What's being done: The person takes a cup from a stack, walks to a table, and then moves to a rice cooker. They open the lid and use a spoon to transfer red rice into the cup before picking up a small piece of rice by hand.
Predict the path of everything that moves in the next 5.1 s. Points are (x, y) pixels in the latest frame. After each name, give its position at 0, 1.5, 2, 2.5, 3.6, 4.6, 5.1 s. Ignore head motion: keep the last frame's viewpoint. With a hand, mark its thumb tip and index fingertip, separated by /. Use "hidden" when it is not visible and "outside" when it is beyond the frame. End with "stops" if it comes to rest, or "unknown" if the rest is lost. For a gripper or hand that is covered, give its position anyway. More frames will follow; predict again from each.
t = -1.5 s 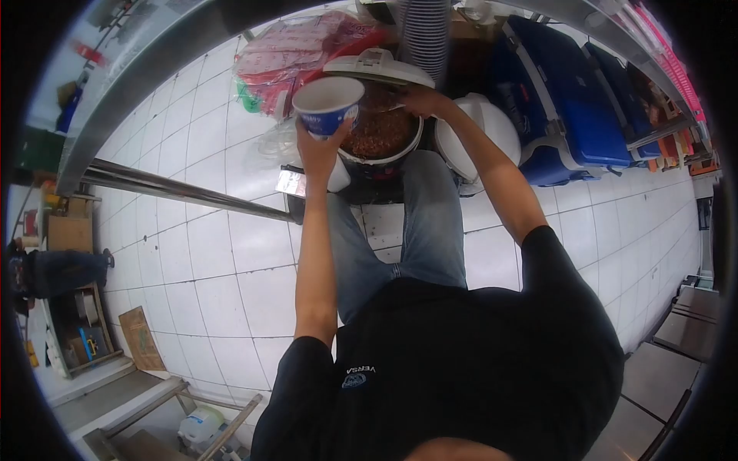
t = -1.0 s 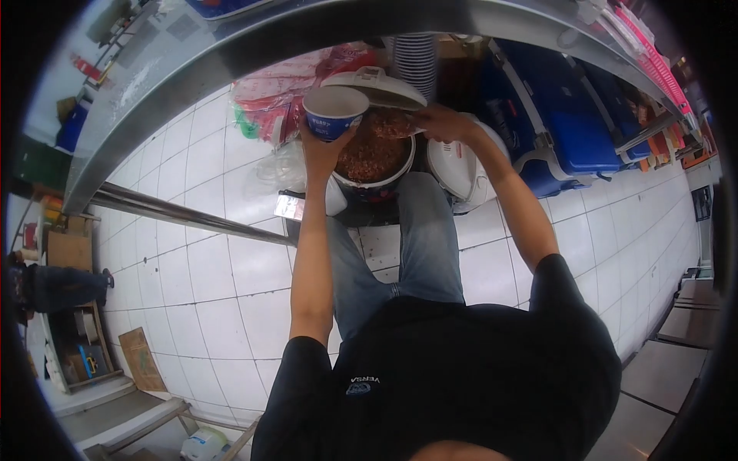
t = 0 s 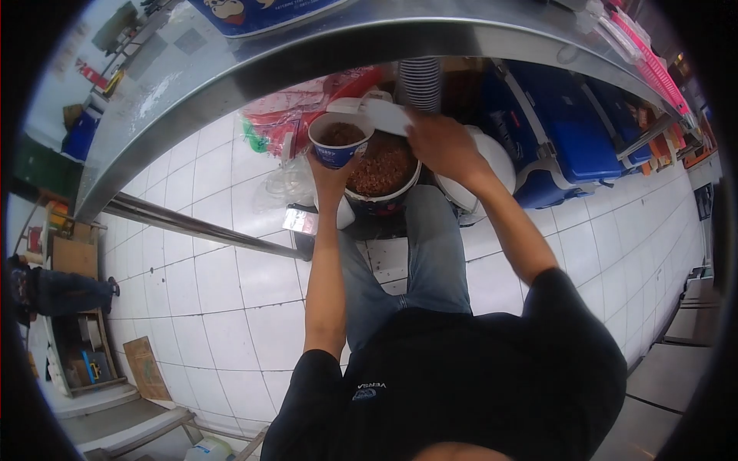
blue and white paper cup: (340, 139) (341, 135) (341, 135) (336, 138) (351, 181) (360, 246) (364, 252)
white plastic rice paddle: (389, 118) (391, 153) (401, 146) hidden (353, 155) (353, 259) (363, 261)
white rice cooker lid: (367, 106) (367, 106) (367, 106) (367, 106) (371, 134) (370, 163) (370, 163)
left hand: (359, 155)/(318, 138) (358, 151)/(317, 133) (358, 151)/(317, 133) (358, 154)/(320, 137) (371, 197)/(339, 173) (385, 279)/(337, 242) (386, 277)/(356, 251)
right hand: (415, 135)/(406, 113) (402, 153)/(405, 157) (414, 140)/(430, 152) (359, 124)/(352, 115) (371, 155)/(362, 142) (406, 257)/(379, 242) (407, 259)/(386, 245)

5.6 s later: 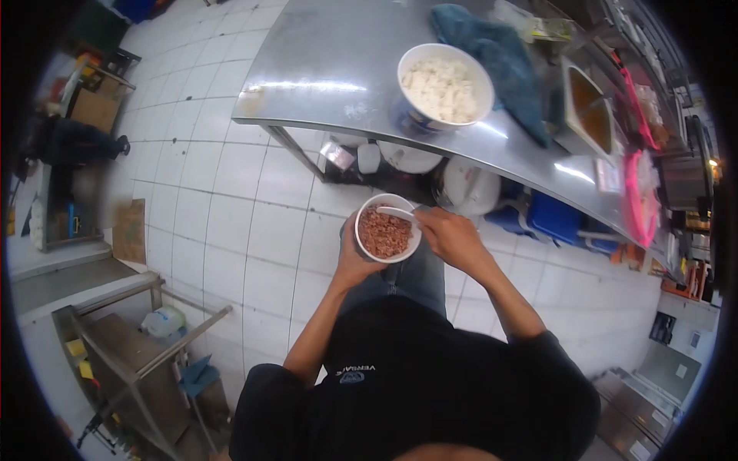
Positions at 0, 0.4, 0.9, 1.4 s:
blue and white paper cup: (387, 228) (354, 240) (432, 314) (385, 267)
white plastic rice paddle: (398, 213) (435, 200) (435, 157) (426, 148)
left hand: (395, 264)/(369, 212) (372, 284)/(321, 225) (351, 303)/(315, 282) (372, 306)/(332, 282)
right hand: (430, 227)/(422, 212) (451, 217)/(446, 205) (438, 170)/(445, 168) (423, 159)/(432, 147)

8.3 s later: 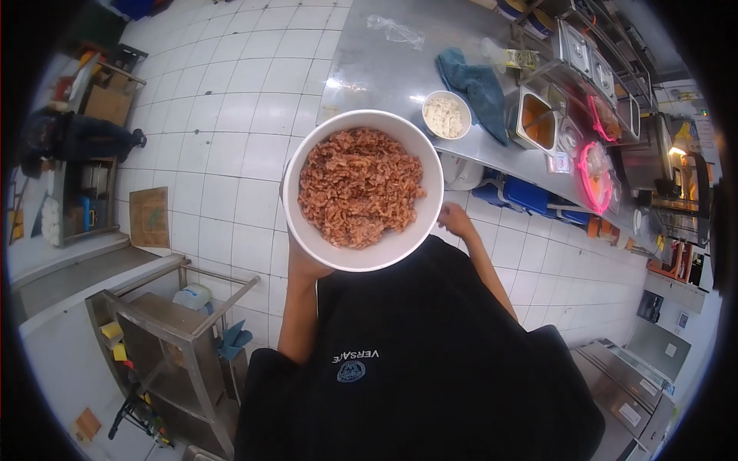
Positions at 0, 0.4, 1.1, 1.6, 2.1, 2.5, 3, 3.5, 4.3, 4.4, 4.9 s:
blue and white paper cup: hidden (375, 191) (398, 203) (401, 199) (396, 198) (397, 196) (398, 195) (399, 194) (406, 202) (406, 203) (419, 208)
small piece of red rice: hidden hidden hidden (427, 185) (463, 178) (465, 180) (463, 182) (473, 185) (488, 202) (489, 205) (524, 363)
right hand: (434, 214)/(440, 217) (479, 156)/(481, 148) (416, 196)/(418, 171) (442, 194)/(440, 179) (474, 188)/(467, 171) (476, 185)/(472, 171) (475, 186)/(473, 174) (481, 192)/(478, 170) (501, 204)/(496, 183) (503, 207)/(498, 185) (535, 342)/(531, 326)

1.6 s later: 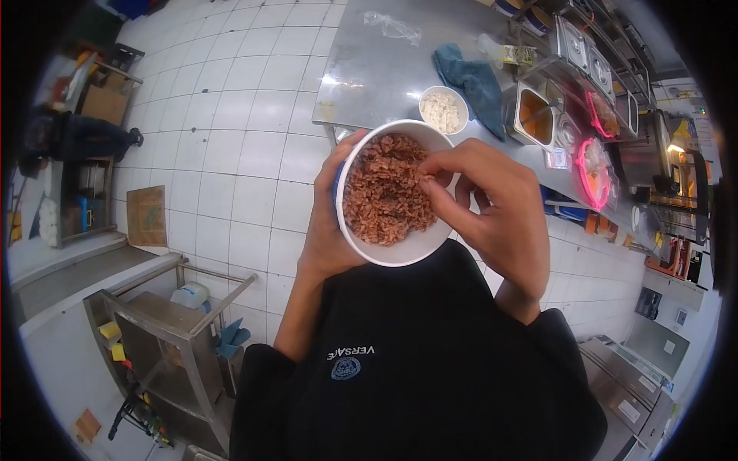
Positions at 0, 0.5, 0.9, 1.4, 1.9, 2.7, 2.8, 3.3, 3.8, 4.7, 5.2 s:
blue and white paper cup: (397, 192) (393, 192) (393, 189) (394, 189) (395, 188) (402, 196) (403, 197) (415, 202) (413, 204) (410, 209) (408, 210)
small piece of red rice: (423, 177) (459, 169) (461, 171) (460, 174) (470, 177) (485, 194) (486, 196) (525, 358) hidden hidden hidden
left hand: (405, 254)/(350, 149) (388, 245)/(346, 168) (394, 248)/(341, 164) unknown
right hand: (438, 187)/(436, 171) (471, 179)/(464, 162) (473, 176)/(468, 162) (472, 178)/(470, 166) (478, 183)/(474, 161) (499, 196)/(494, 175) (501, 199)/(495, 176) (535, 336)/(531, 320) (563, 431)/(539, 453) (635, 289)/(603, 324) (635, 282)/(603, 313)

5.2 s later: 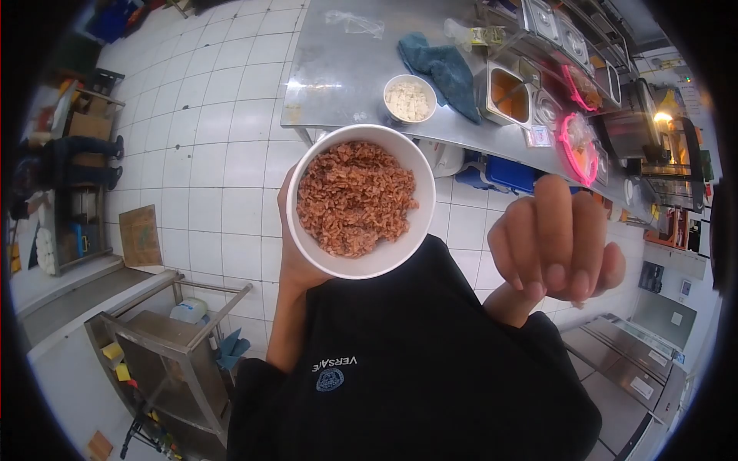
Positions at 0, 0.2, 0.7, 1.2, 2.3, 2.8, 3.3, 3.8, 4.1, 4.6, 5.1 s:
blue and white paper cup: (361, 202) (361, 201) (362, 201) (278, 133) hidden hidden hidden hidden hidden hidden (360, 119)
white plastic rice paddle: hidden hidden hidden hidden (404, 140) (404, 129) (404, 125) (398, 113) (406, 87) (394, 104) (399, 93)
white rice cooker lid: hidden hidden hidden hidden (389, 124) (389, 124) (389, 124) (390, 123) (399, 107) (402, 112) (407, 102)
left hand: (371, 259)/(305, 173) (372, 258)/(306, 172) (372, 253)/(307, 162) (314, 165)/(269, 131) (361, 125)/(340, 104) (355, 114)/(341, 96) (366, 132)/(354, 110) (366, 128)/(350, 104) (369, 127)/(351, 102) (371, 124)/(350, 99) (377, 128)/(356, 100)
right hand: (619, 257)/(578, 300) (616, 258)/(577, 295) (542, 251)/(502, 229) (461, 163)/(455, 156) (394, 139)/(405, 130) (401, 134)/(413, 126) (399, 133)/(414, 125) (388, 119)/(392, 118) (398, 96)/(403, 89) (393, 113)/(399, 98) (412, 95)/(411, 90)

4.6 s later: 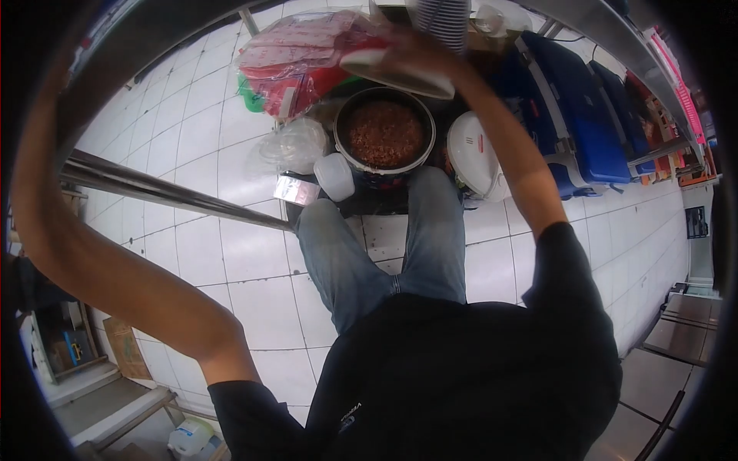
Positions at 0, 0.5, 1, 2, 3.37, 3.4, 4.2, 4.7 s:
white plastic rice paddle: (371, 58) (378, 42) (379, 50) (380, 100) (395, 105) (395, 106) (397, 114) (405, 134)
white rice cooker lid: (397, 73) (401, 55) (404, 63) stops
right hand: (375, 77)/(381, 47) (406, 38)/(400, 29) (393, 69)/(390, 57) (394, 99)/(391, 98) (399, 99)/(407, 107) (400, 99)/(408, 107) (404, 102)/(412, 112) (407, 126)/(411, 134)

